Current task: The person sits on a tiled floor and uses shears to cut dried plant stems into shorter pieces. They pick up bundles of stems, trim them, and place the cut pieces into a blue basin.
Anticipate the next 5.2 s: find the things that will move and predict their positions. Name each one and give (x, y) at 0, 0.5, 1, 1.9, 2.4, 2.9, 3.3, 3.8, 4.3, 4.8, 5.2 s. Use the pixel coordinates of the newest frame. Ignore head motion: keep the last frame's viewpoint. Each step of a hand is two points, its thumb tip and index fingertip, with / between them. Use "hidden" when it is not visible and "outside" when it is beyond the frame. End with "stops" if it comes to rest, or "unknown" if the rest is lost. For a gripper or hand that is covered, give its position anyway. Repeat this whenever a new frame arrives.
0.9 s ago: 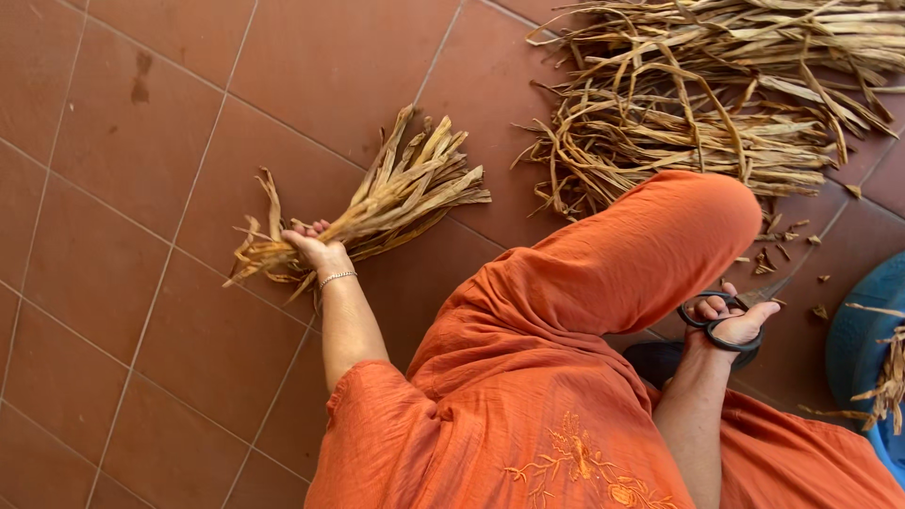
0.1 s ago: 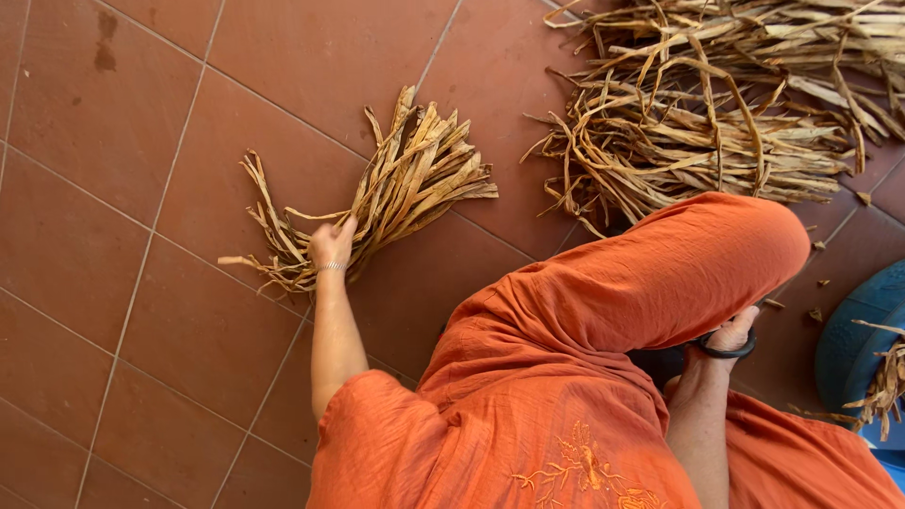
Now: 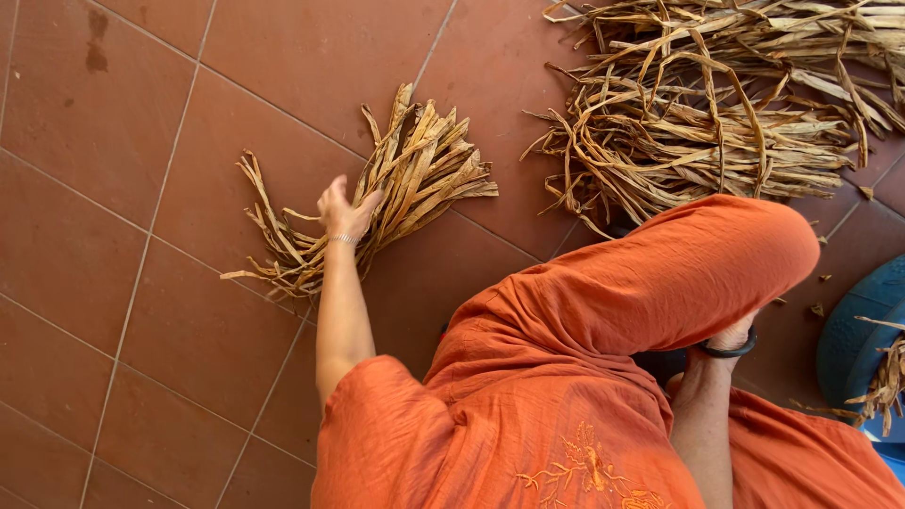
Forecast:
bundle of dried stems: (371, 215) (375, 224) (370, 209) (489, 283) stops
black shears: (727, 344) (721, 376) (721, 358) (692, 332) (679, 326) (674, 312) (685, 335) stops
handful of dried stems: hidden hidden hidden hidden (641, 231) (667, 201) (707, 205) (768, 281) (786, 303) (772, 309) (772, 311)
left hand: (382, 194)/(345, 181) (471, 216)/(430, 137) (434, 183)/(413, 123) (649, 250)/(634, 221) (618, 256)/(627, 224) (670, 224)/(671, 212) (697, 232)/(693, 226) (702, 286)/(713, 254) (806, 274)/(800, 269) (813, 265)/(822, 255) (837, 258)/(821, 278)
right hand: (759, 293)/(733, 268) (744, 311)/(731, 295) (729, 316)/(720, 304) (659, 302)/(673, 316) (632, 307)/(666, 321) (628, 293)/(656, 307) (699, 270)/(676, 256) (804, 293)/(792, 275) (787, 301)/(797, 288) (786, 315)/(787, 295) (797, 318)/(793, 301)

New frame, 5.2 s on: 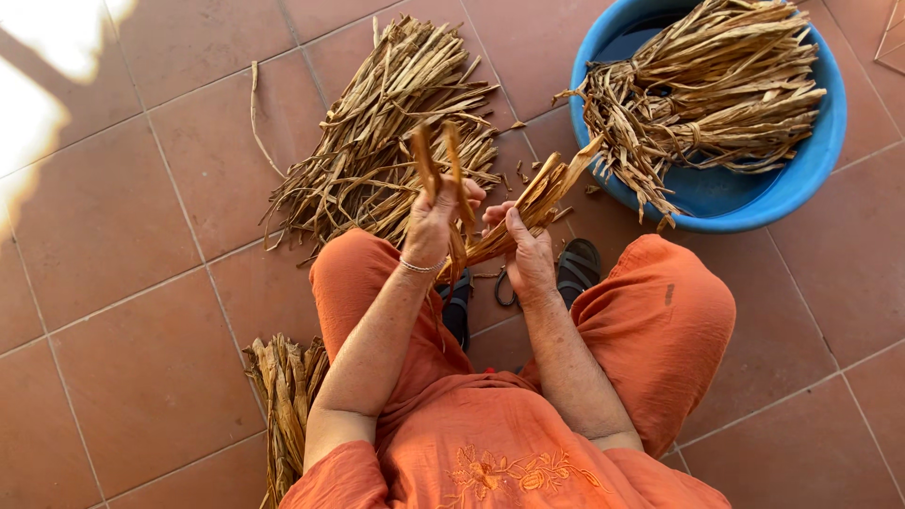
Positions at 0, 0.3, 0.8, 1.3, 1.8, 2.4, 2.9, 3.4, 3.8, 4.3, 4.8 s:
handful of dried stems: (488, 226) (486, 227) (482, 226) (493, 227) (489, 225) (491, 223) (497, 221) (497, 218) (473, 206) (464, 211) (485, 219)
left hand: (445, 183)/(464, 193) (467, 194)/(462, 170) (469, 197)/(476, 194) (495, 229)/(492, 220) (482, 214)/(481, 211) (483, 215)/(489, 213) (494, 225)/(498, 220) (500, 225)/(502, 217) (472, 198)/(474, 190) (468, 196)/(467, 190) (495, 220)/(497, 212)

